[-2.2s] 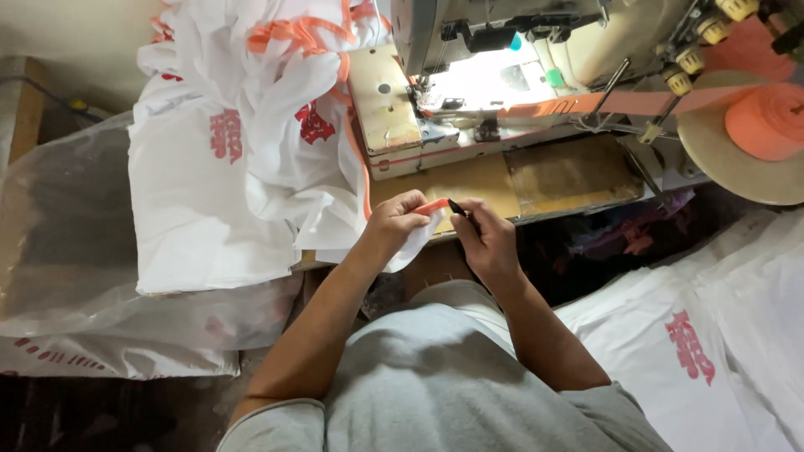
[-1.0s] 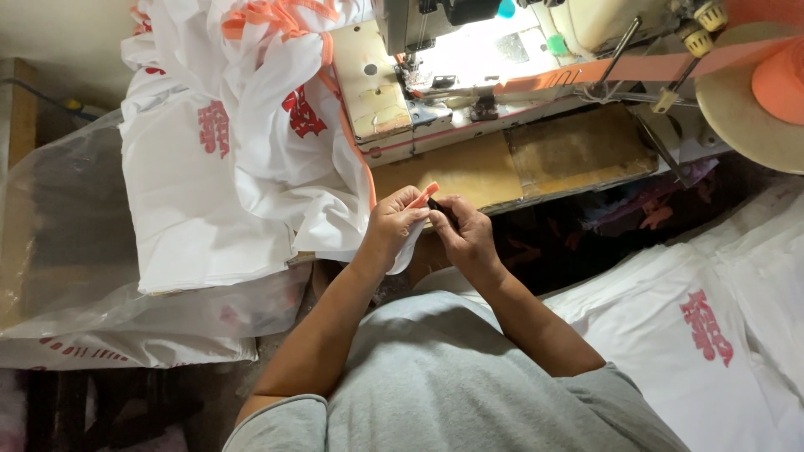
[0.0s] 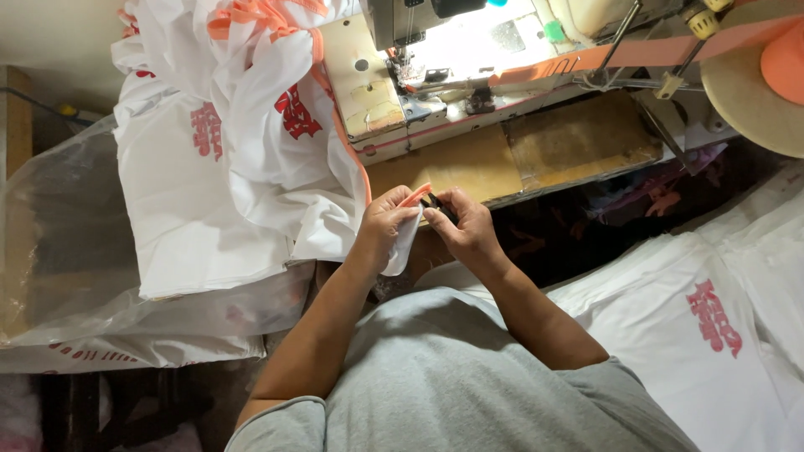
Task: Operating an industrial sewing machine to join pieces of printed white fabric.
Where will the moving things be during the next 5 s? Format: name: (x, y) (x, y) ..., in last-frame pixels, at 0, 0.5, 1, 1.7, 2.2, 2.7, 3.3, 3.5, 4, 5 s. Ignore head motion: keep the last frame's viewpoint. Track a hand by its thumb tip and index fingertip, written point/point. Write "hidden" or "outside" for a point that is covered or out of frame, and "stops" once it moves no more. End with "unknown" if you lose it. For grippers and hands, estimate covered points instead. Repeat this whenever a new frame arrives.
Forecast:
blue and black thread snips: (440, 207) (484, 191) (462, 233) (532, 219) (562, 216) (583, 255) (610, 246) (623, 241) (474, 211) (438, 228)
white printed garment with orange trim: (314, 171) (315, 169) (309, 178) (339, 186) (347, 187) (354, 194) (370, 201) (375, 202) (376, 210) (382, 234)
strip of orange binding: (415, 195) (426, 217) (433, 229) (462, 224) (485, 197) (505, 238) (528, 229) (538, 223) (437, 209) (415, 196)
left hand: (416, 209)/(416, 208) (416, 234)/(417, 236) (439, 237)/(429, 228) (125, 327)/(127, 343) (292, 303)/(274, 292) (401, 242)/(389, 255) (97, 364)/(117, 380) (149, 333)/(149, 341) (334, 228)/(348, 227) (408, 199)/(407, 202)
right hand: (427, 211)/(430, 202) (474, 204)/(475, 175) (434, 230)/(436, 230) (510, 209)/(509, 216) (538, 214)/(538, 218) (560, 254)/(559, 255) (589, 240)/(595, 247) (607, 239)/(613, 239) (460, 218)/(464, 204) (433, 205)/(423, 211)

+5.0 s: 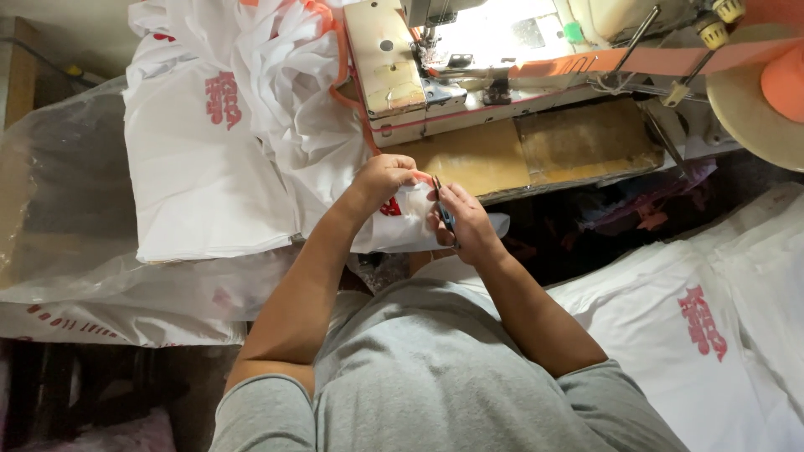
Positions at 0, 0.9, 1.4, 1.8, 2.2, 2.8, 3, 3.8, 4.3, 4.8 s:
blue and black thread snips: (445, 211) (459, 206) (451, 195) (449, 165) (455, 160) (458, 158) (458, 159) (439, 173) (330, 50) (448, 162)
white printed garment with orange trim: (389, 213) (389, 212) (367, 189) (351, 196) (389, 203) (369, 199) (373, 197) (371, 199) (321, 158) (330, 162)
strip of orange binding: (425, 178) (429, 202) (413, 181) (422, 168) (425, 166) (424, 161) (423, 162) (397, 215) (12, 406) (254, 277)
left hand: (417, 181)/(416, 185) (408, 172)/(411, 174) (371, 120)/(379, 117) (407, 192)/(401, 182) (385, 189)/(382, 198) (327, 244)/(330, 228) (371, 237)/(370, 214) (385, 230)/(394, 213) outside (248, 287)/(273, 290)
right hand: (442, 188)/(432, 195) (459, 178)/(451, 182) (439, 198)/(443, 194) (434, 170)/(438, 177) (440, 169)/(444, 173) (442, 167)/(446, 169) (441, 167)/(445, 169) (422, 178)/(424, 183) (318, 51)/(333, 67) (432, 171)/(448, 154)

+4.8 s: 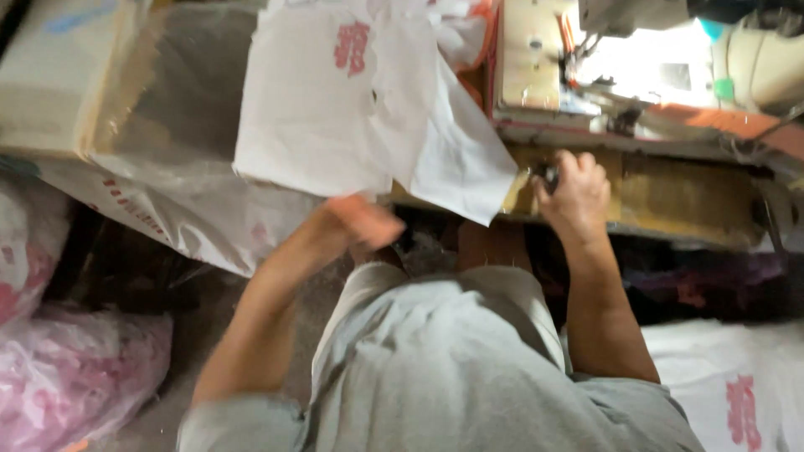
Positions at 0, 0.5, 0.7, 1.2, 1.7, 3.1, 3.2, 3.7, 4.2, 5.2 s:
blue and black thread snips: (548, 176) (569, 178) (579, 179) (579, 179) (579, 179) (579, 179) (579, 179) (577, 176) (688, 198) (738, 206)
white printed garment with orange trim: (442, 138) (442, 138) (442, 138) (442, 138) (442, 138) (442, 138) (442, 138) (442, 138) (442, 138) (413, 173)
strip of orange binding: (364, 220) (633, 227) (792, 301) (746, 310) hidden hidden hidden hidden hidden hidden
left hand: (360, 227)/(374, 238) (590, 221)/(596, 202) (531, 242)/(577, 229) (423, 188)/(436, 168) (359, 147)/(358, 118) (620, 312)/(636, 319) (606, 303)/(620, 311) (556, 315)/(577, 310) (378, 155)/(373, 135) (462, 238)/(471, 220)
right hand: (532, 179)/(553, 168) (695, 228)/(682, 216) outside (773, 306)/(768, 305) (700, 293)/(714, 291) (691, 300)/(687, 290) (709, 328)/(707, 303) (592, 207)/(593, 187) (681, 207)/(686, 191) (491, 172)/(494, 160)

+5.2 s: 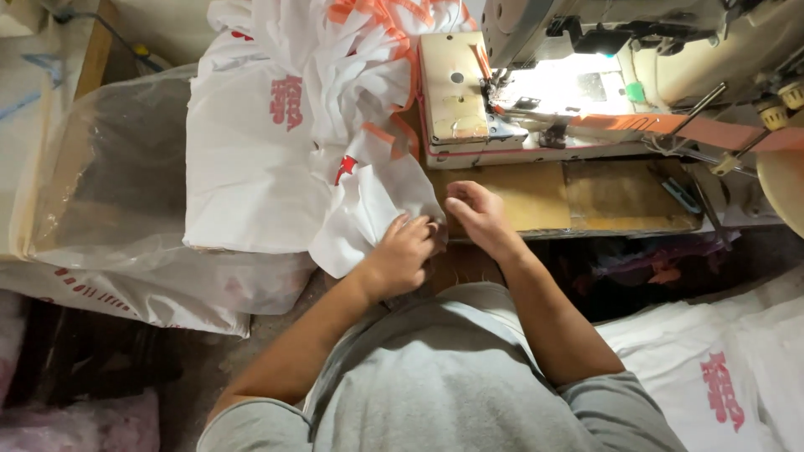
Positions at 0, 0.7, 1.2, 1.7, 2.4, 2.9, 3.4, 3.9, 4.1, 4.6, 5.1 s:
white printed garment with orange trim: (374, 207) (429, 252) (436, 255) (400, 152) (387, 137) (386, 124) (408, 129) (413, 134) (414, 128) (392, 83) (375, 82)
left hand: (431, 266)/(437, 247) (387, 209)/(389, 216) (436, 250)/(448, 222) (346, 63)/(358, 26) (490, 153)/(496, 122) (487, 146)/(500, 128) (428, 212)/(429, 203) (389, 208)/(407, 193) (391, 174)/(413, 167) (488, 141)/(496, 118) (474, 105)/(454, 65)
right hand: (447, 199)/(448, 186) (525, 214)/(525, 187) (508, 262)/(502, 258) (491, 154)/(484, 156) (477, 163)/(478, 169) (478, 147)/(478, 147) (485, 161)/(488, 157) (491, 183)/(499, 183) (505, 188)/(506, 186) (467, 173)/(466, 168) (492, 147)/(483, 159)

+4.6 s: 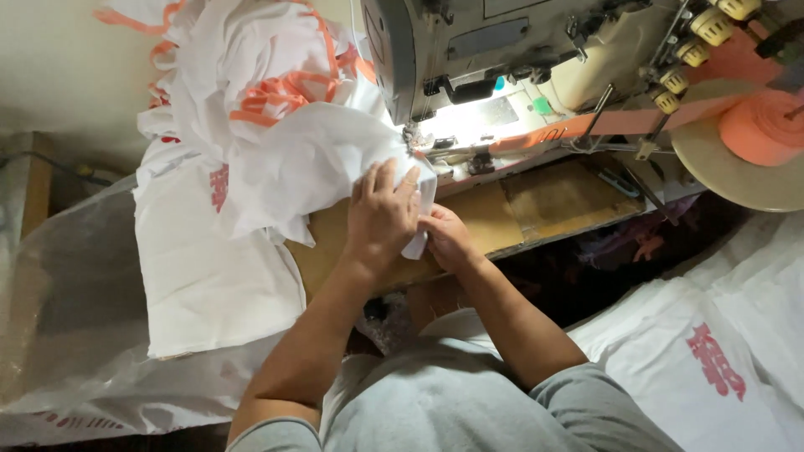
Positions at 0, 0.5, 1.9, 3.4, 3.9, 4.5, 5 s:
white printed garment with orange trim: (314, 157) (300, 158) (316, 121) (290, 107) stops
white printed fabric panel: hidden hidden hidden (347, 353) (363, 288) (366, 262) (380, 251)
bunch of orange-trimmed white garments: (251, 56) (251, 56) (254, 84) (230, 86) stops
left hand: (414, 189)/(416, 167) (398, 154)/(369, 125) (212, 109)/(195, 54) (297, 325)/(307, 300) (406, 213)/(406, 181) (389, 194)/(402, 196) (416, 187)/(424, 170)
right hand: (409, 218)/(407, 214) (425, 189)/(420, 201) (425, 219)/(426, 224) (459, 255)/(468, 236) (416, 223)/(420, 210) (416, 223)/(417, 226) (423, 228)/(418, 227)

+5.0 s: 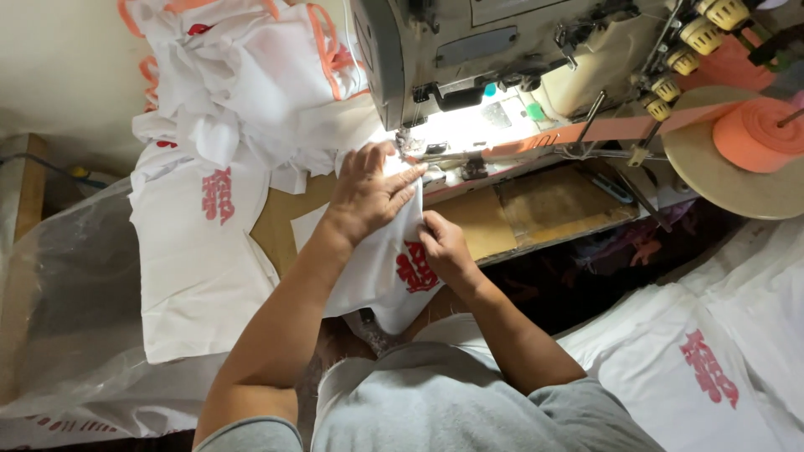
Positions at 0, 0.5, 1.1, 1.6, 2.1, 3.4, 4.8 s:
white printed fabric panel: (377, 251) (393, 234) (372, 234) (351, 219) (342, 211) (343, 194) (342, 165)
left hand: (413, 188)/(422, 170) (357, 280)/(370, 263) (324, 199)/(347, 202) (400, 198)/(404, 175) (394, 183)/(407, 170) (393, 157)/(378, 136) (390, 194)/(404, 175)
right hand: (420, 229)/(415, 228) (436, 224)/(435, 224) (441, 216)/(439, 218) (406, 212)/(404, 202) (425, 184)/(409, 195) (402, 209)/(395, 208) (407, 205)/(407, 204)

